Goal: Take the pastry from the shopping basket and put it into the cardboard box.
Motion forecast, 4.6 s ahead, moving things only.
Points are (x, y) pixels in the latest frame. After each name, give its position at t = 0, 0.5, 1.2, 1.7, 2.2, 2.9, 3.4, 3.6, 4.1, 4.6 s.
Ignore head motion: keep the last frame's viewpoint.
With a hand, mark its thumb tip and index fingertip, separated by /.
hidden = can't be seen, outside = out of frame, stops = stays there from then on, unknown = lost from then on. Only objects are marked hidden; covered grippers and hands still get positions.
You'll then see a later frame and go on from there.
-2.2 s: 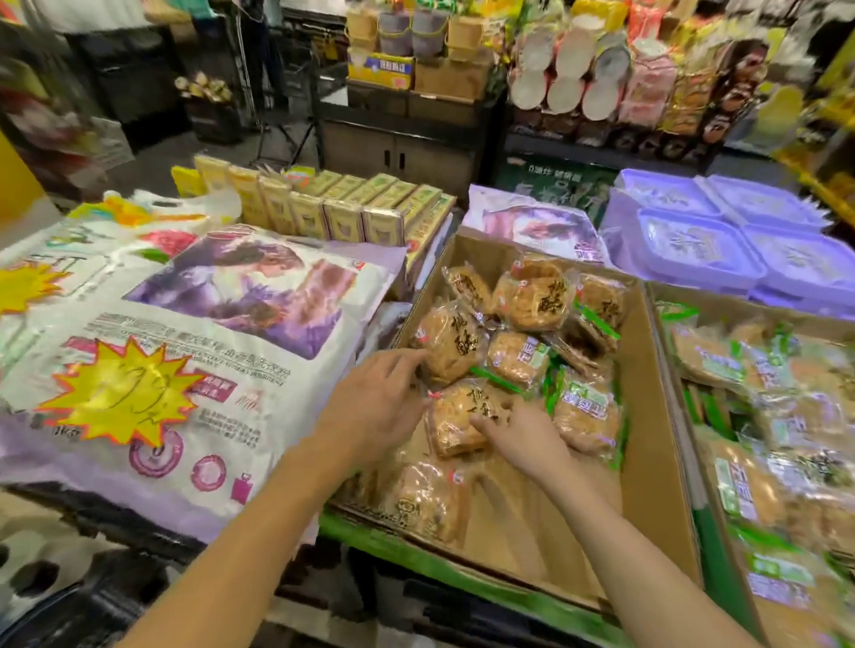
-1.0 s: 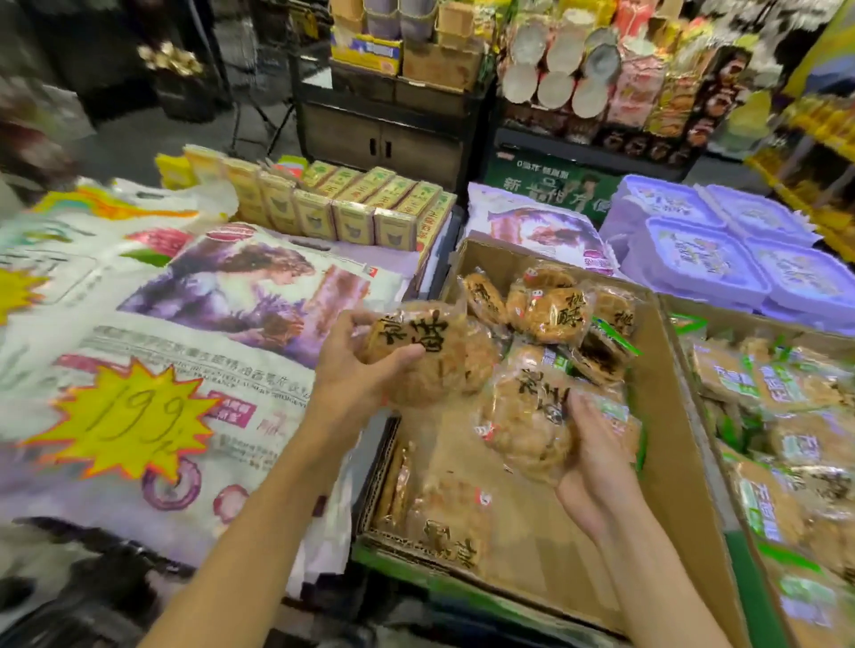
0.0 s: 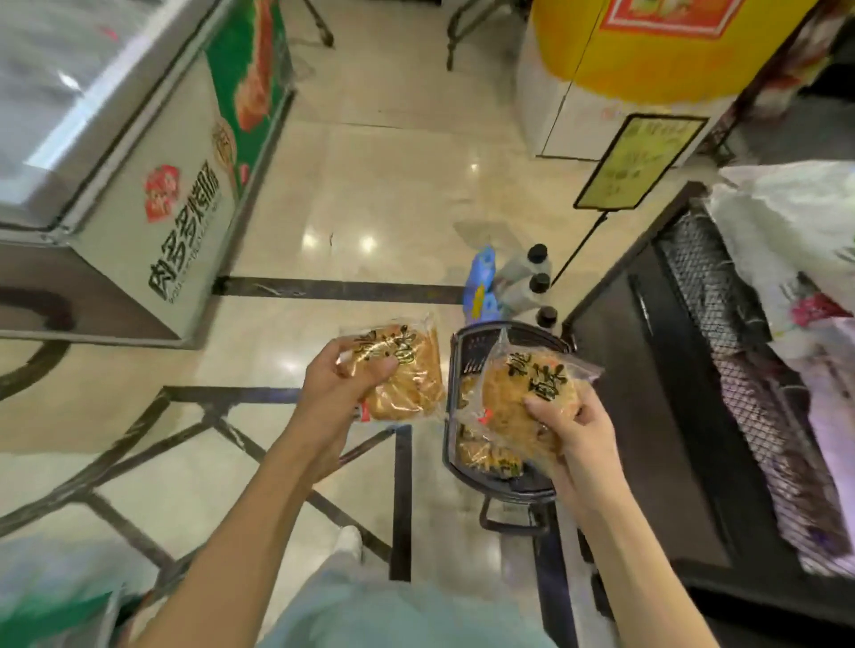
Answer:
clear-wrapped pastry with black lettering: (395, 370) (484, 303) (524, 342) (504, 378) (514, 400) (509, 426) (508, 425) (508, 425) (508, 425) hidden
clear-wrapped pastry with black lettering: (525, 398) (551, 381) (510, 424) (470, 425) (470, 423) (469, 424) (469, 424) (469, 424) (469, 424) hidden
left hand: (394, 366)/(376, 345) (485, 303)/(477, 290) (524, 347)/(528, 336) (505, 380)/(510, 374) (513, 405)/(523, 399) (487, 427)/(519, 426) (492, 427)/(524, 432) (499, 424)/(529, 431) (624, 387)/(665, 405) outside
right hand: (528, 408)/(538, 383) (551, 372)/(573, 375) (511, 409)/(526, 420) (474, 420)/(486, 423) (482, 423)/(499, 428) (486, 445)/(499, 449) (485, 444)/(499, 448) (501, 441)/(518, 445) (576, 468)/(619, 495) outside

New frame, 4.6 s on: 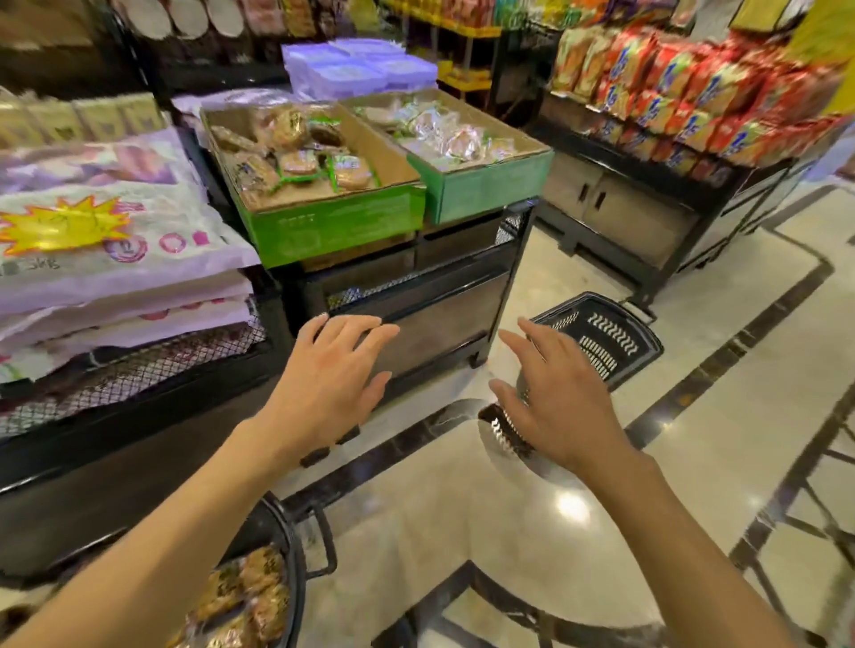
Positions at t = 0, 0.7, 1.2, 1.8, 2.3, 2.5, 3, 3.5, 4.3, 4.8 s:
clear-wrapped pastry with black lettering: (254, 174) (254, 174) (254, 174) (254, 174) (255, 171) (259, 163) (261, 139) (245, 343) outside (262, 614)
pastry in green-edged wrapper: (349, 171) (349, 171) (349, 171) (345, 170) (346, 166) (343, 152) (352, 148) (272, 239) (170, 524) (236, 567)
left hand: (385, 377)/(389, 329) (349, 183)/(330, 168) (321, 161)/(299, 162) (307, 146)/(287, 148) (276, 179)/(236, 150) (274, 169)/(248, 154) (274, 134)/(244, 130) (245, 312)/(224, 358) outside (259, 605)/(262, 632)
right hand: (495, 378)/(506, 333) (401, 180)/(398, 161) (354, 161)/(349, 144) (341, 173)/(342, 158) (334, 167)/(342, 151) (329, 147)/(343, 141) (341, 131)/(353, 138) (259, 237)/(253, 225) (154, 532)/(153, 512) (220, 577)/(224, 557)

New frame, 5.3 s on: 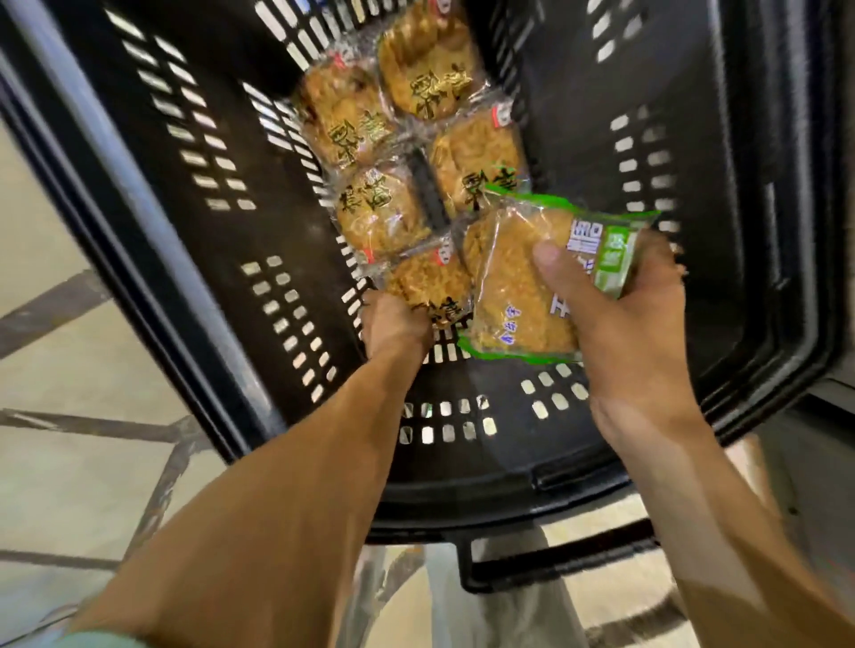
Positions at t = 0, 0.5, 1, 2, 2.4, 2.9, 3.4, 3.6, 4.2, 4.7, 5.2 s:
pastry in green-edged wrapper: (545, 278) hidden hidden outside outside outside outside outside outside hidden hidden

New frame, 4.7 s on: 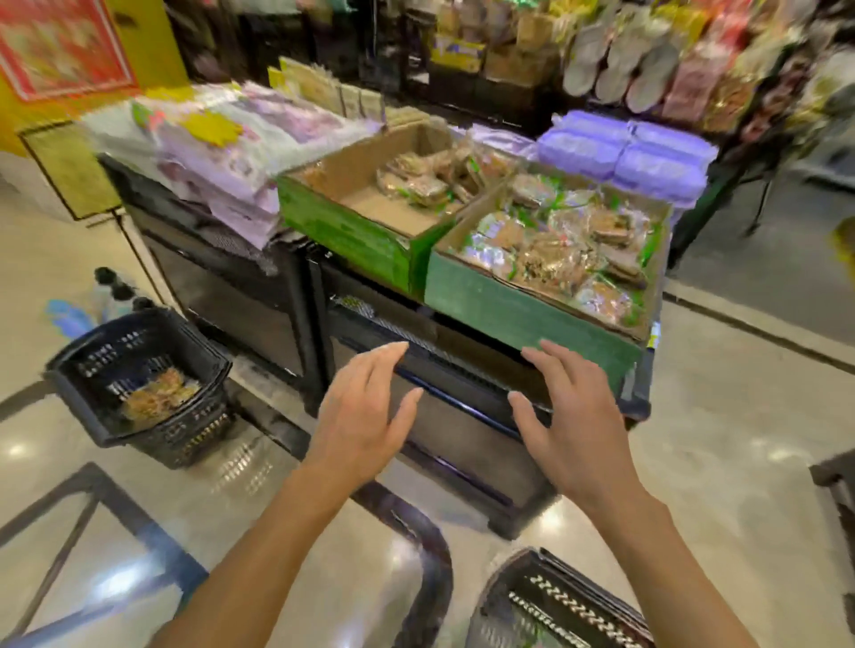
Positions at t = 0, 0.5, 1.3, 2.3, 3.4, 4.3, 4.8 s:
clear-wrapped pastry with black lettering: hidden (445, 156) (445, 156) (448, 156) (434, 173) outside (596, 566)
pastry in green-edged wrapper: hidden hidden (446, 177) (435, 178) (478, 219) outside outside
left hand: (413, 387)/(401, 348) (299, 255)/(290, 223) (363, 165)/(362, 151) (440, 143)/(442, 136) (431, 146)/(429, 142) outside (629, 556)/(597, 545)
right hand: (515, 395)/(527, 353) (377, 262)/(391, 236) (419, 172)/(436, 178) (424, 172)/(436, 177) (464, 204)/(485, 208) outside outside

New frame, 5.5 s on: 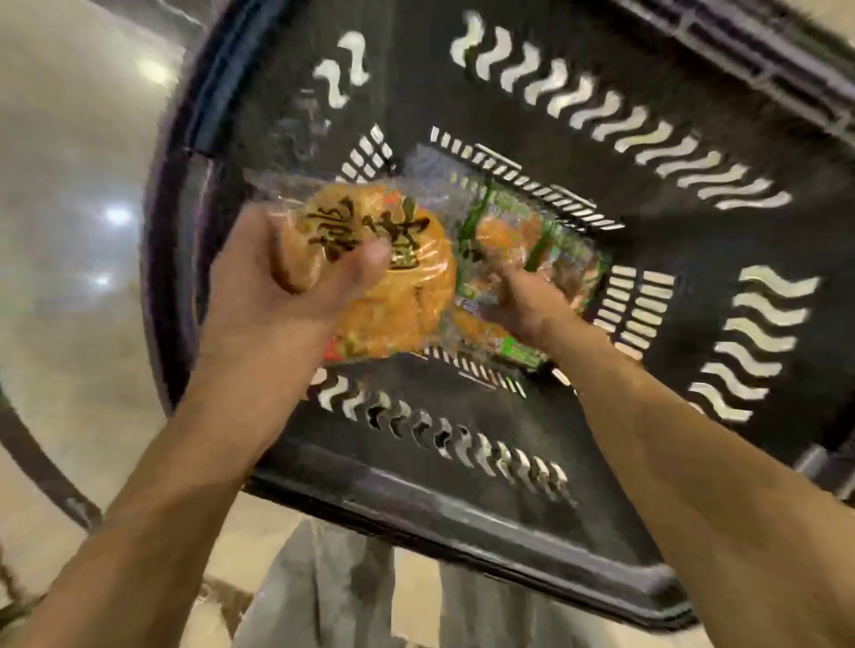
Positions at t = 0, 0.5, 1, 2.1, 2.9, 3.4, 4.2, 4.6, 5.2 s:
clear-wrapped pastry with black lettering: (367, 271) (354, 288) (357, 293) hidden hidden hidden hidden outside outside
pastry in green-edged wrapper: (497, 314) (474, 324) (473, 312) hidden hidden hidden hidden hidden hidden
left hand: (385, 237)/(332, 232) (371, 276)/(337, 245) (372, 271)/(322, 238) unknown
right hand: (475, 314)/(485, 268) (466, 321)/(477, 285) (471, 323)/(464, 272) unknown

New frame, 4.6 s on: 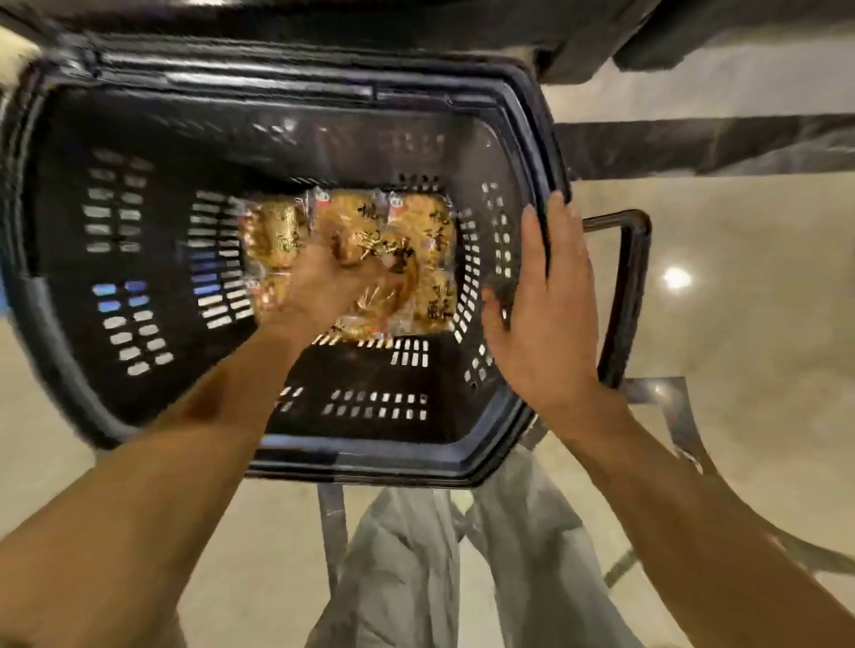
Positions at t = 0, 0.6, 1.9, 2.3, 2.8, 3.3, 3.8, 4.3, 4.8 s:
clear-wrapped pastry with black lettering: (374, 267) (423, 225) hidden hidden hidden hidden hidden hidden hidden
left hand: (394, 262)/(362, 236) (434, 231)/(418, 182) unknown

